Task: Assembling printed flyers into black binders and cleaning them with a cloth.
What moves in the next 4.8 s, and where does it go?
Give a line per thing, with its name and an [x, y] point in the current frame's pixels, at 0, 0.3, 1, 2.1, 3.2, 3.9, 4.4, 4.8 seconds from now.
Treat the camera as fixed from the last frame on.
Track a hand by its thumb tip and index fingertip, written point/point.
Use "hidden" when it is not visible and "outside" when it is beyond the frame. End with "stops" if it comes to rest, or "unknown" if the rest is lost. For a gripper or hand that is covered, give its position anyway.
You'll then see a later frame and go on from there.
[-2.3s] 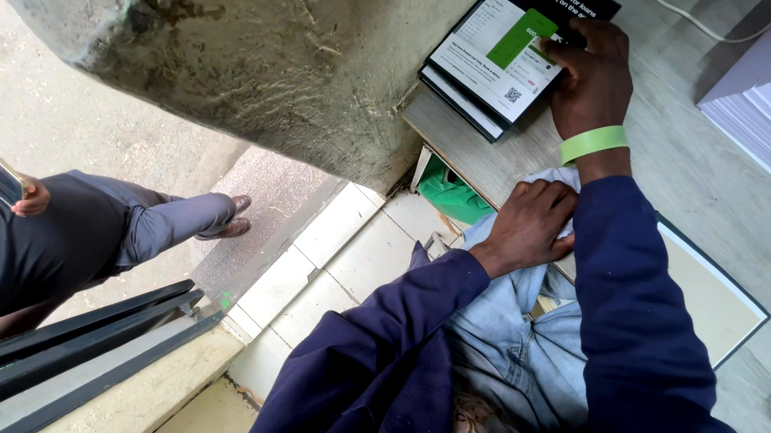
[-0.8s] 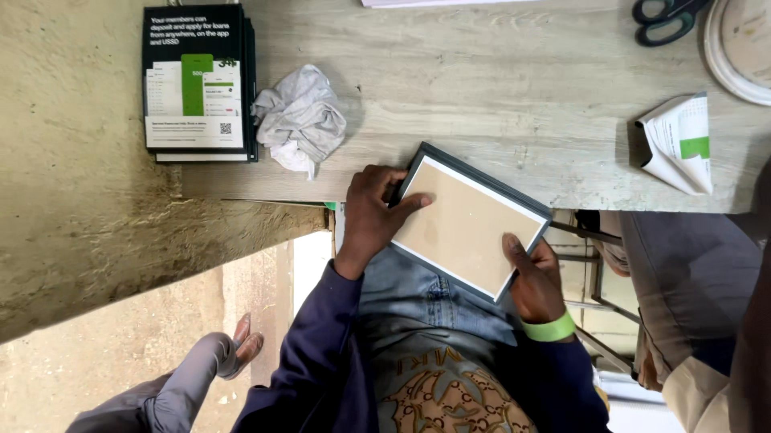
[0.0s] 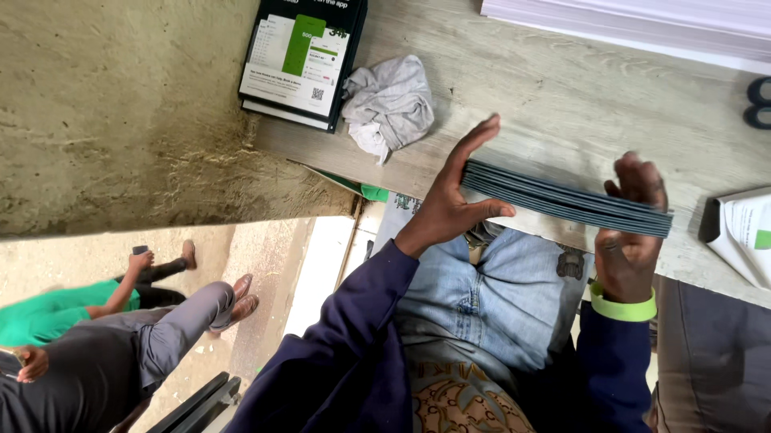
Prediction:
stack of black-edged cardboard covers: [564, 200] [568, 194] [541, 168] [547, 169] stops
printed flyer sheet: [744, 238] [744, 238] [744, 238] [558, 276] [583, 256] [558, 255] [558, 256] [549, 259]
black cover with printed flyer: [301, 51] [301, 51] [301, 51] [301, 51] [304, 58] [294, 59] [296, 55] [259, 47]
left hand: [517, 212]/[492, 122] [519, 192]/[497, 167] [530, 180]/[492, 118] [575, 250]/[593, 249] [276, 97]/[254, 110] [314, 102]/[281, 87] [322, 110]/[295, 74] [268, 57]/[254, 48]
right hand: [617, 239]/[658, 167] [602, 218]/[613, 242] [731, 229]/[753, 212] [589, 265]/[583, 229] [613, 264]/[603, 239] [581, 262]/[580, 236] [586, 258]/[587, 230] [587, 260]/[588, 234]

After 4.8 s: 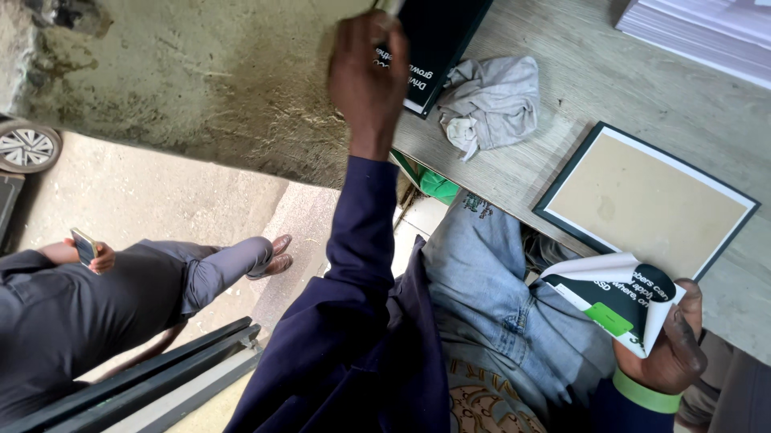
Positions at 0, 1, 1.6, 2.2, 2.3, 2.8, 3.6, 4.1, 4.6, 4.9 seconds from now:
printed flyer sheet: [614, 300] [618, 304] [620, 331] [615, 302] [613, 297] [647, 263] [634, 254] [649, 235] [643, 238] [641, 264]
black cover with printed flyer: [388, 18] [412, 30] stops
left hand: [398, 29]/[388, 18] [527, 167]/[492, 172] [620, 293]/[638, 295] [626, 269]/[640, 268] [620, 261]/[637, 263] [570, 203]/[567, 197] [573, 205]/[551, 213] [598, 180]/[602, 164] [587, 193]/[591, 185] [590, 220]/[594, 215]
right hand: [672, 311]/[681, 284] [686, 321]/[690, 293] [665, 319]/[618, 273] [642, 288]/[677, 276] [635, 285]/[666, 276] [732, 316]/[749, 316] [722, 292]/[762, 310] [737, 264]/[756, 271] [732, 263]/[753, 273] [737, 287]/[766, 297]

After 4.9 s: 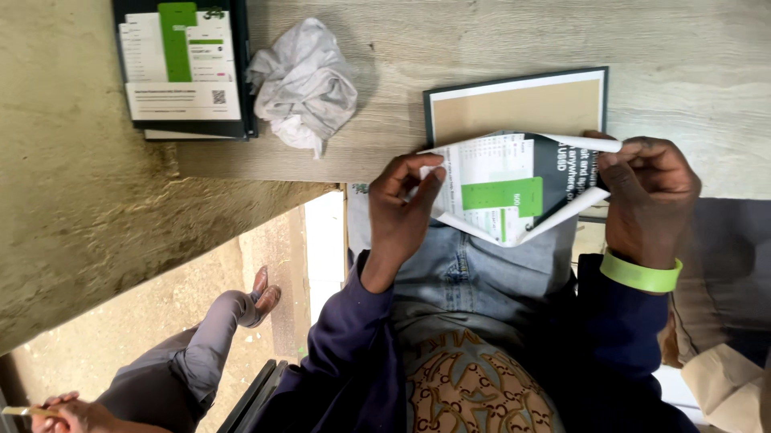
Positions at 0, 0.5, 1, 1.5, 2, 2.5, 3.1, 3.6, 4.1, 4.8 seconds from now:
printed flyer sheet: [508, 185] [510, 176] [509, 185] [510, 181] [504, 162] [508, 128] [507, 121] [508, 132] [506, 134] [501, 126]
left hand: [441, 170]/[441, 164] [438, 160]/[440, 137] [436, 166]/[437, 144] [438, 154]/[440, 140] [434, 137]/[438, 118] [437, 113]/[441, 84] [435, 105]/[438, 79] [431, 116]/[425, 84] [429, 113]/[426, 85] [430, 112]/[433, 79]
right hand: [604, 153]/[628, 154] [596, 156]/[608, 150] [598, 168]/[604, 141] [600, 165]/[604, 147] [600, 145]/[605, 116] [600, 117]/[591, 79] [596, 113]/[592, 73] [598, 127]/[590, 94] [595, 128]/[592, 99] [596, 115]/[589, 77]

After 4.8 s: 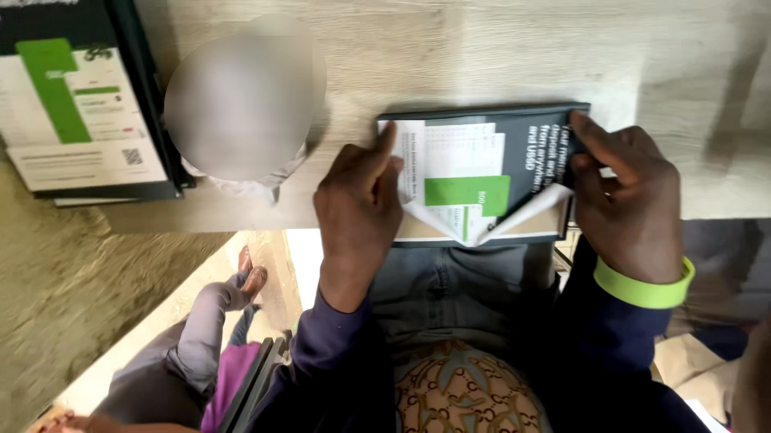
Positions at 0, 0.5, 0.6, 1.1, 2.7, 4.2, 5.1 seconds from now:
printed flyer sheet: [479, 177] [486, 188] [485, 193] [479, 211] [476, 215] [461, 213] [488, 233]
grey cloth: [237, 122] [237, 122] [237, 122] [237, 122] [237, 122] [570, 50] [450, 136]
left hand: [397, 163]/[397, 126] [397, 165]/[392, 129] [399, 165]/[394, 128] [397, 162]/[392, 127] [401, 164]/[386, 131] [419, 171]/[400, 125] [429, 175]/[431, 173]
right hand: [587, 157]/[581, 114] [582, 161]/[609, 111] [578, 153]/[621, 105] [500, 236]/[509, 252] [627, 260]/[605, 225] [638, 89]/[668, 11] [457, 200]/[445, 206]

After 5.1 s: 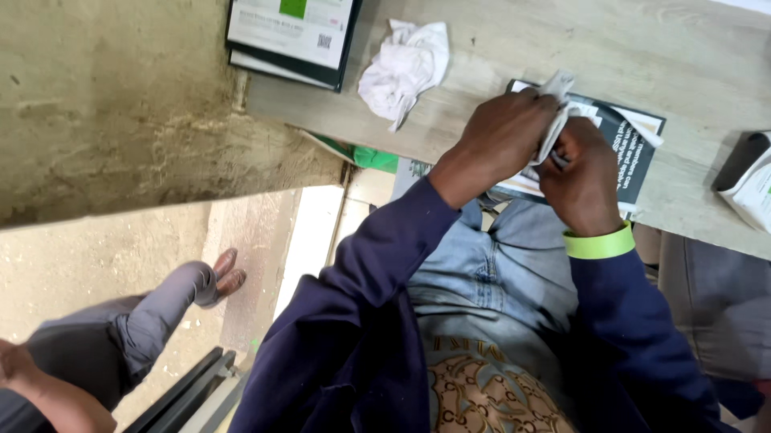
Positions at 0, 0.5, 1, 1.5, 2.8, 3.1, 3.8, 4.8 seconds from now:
grey cloth: [554, 111] [558, 120] [561, 129] [564, 137] [554, 140] [554, 139] [563, 133] [553, 141]
white cloth: [404, 70] [404, 70] [430, 103] [619, 158] [534, 176] [528, 187] [597, 178] [530, 97]
left hand: [538, 127]/[540, 125] [548, 129]/[545, 136] [538, 121]/[540, 130] [505, 139]/[518, 131] [511, 130]/[518, 128] [513, 131]/[522, 139] [541, 177]/[563, 141] [561, 164]/[552, 154]
right hand: [550, 156]/[543, 154] [448, 98]/[448, 53] [457, 85]/[431, 95] [637, 191]/[629, 189] [488, 187]/[484, 196] [545, 222]/[523, 205] [577, 202]/[598, 179] [560, 92]/[525, 81]

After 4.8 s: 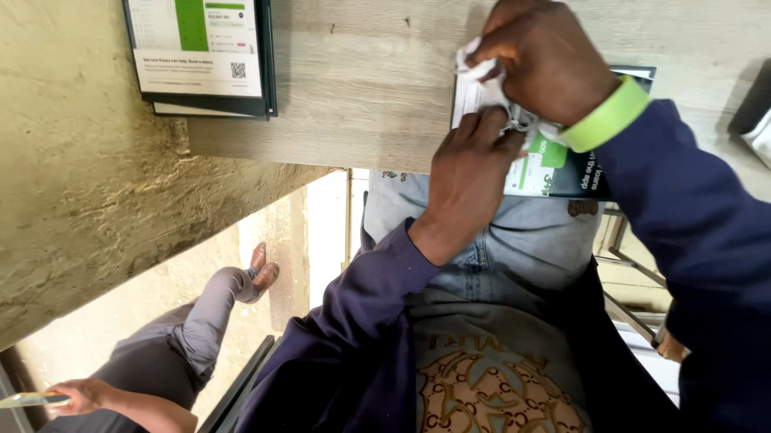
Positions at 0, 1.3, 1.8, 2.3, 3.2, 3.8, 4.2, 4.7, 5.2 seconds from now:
grey cloth: [518, 118] [517, 109] [524, 116] [529, 110] [520, 77] [520, 77] [524, 77] [518, 71] [518, 69]
white cloth: [479, 75] [604, 71] [583, 125] [616, 74] [480, 192] [534, 202] [564, 207] [610, 184] [645, 43]
left hand: [523, 152]/[511, 144] [490, 150]/[499, 150] [497, 162]/[506, 152] [488, 155]/[505, 150] [502, 116]/[491, 109] [497, 113]/[495, 86] [499, 116]/[492, 101] [499, 111]/[499, 95] [500, 106]/[496, 109]
right hand: [512, 63]/[466, 60] [605, 64]/[587, 52] [578, 164]/[569, 144] [644, 105]/[629, 74] [488, 206]/[473, 205] [456, 208]/[435, 190] [572, 216]/[562, 200] [636, 151]/[669, 167] [641, 48]/[642, 63]

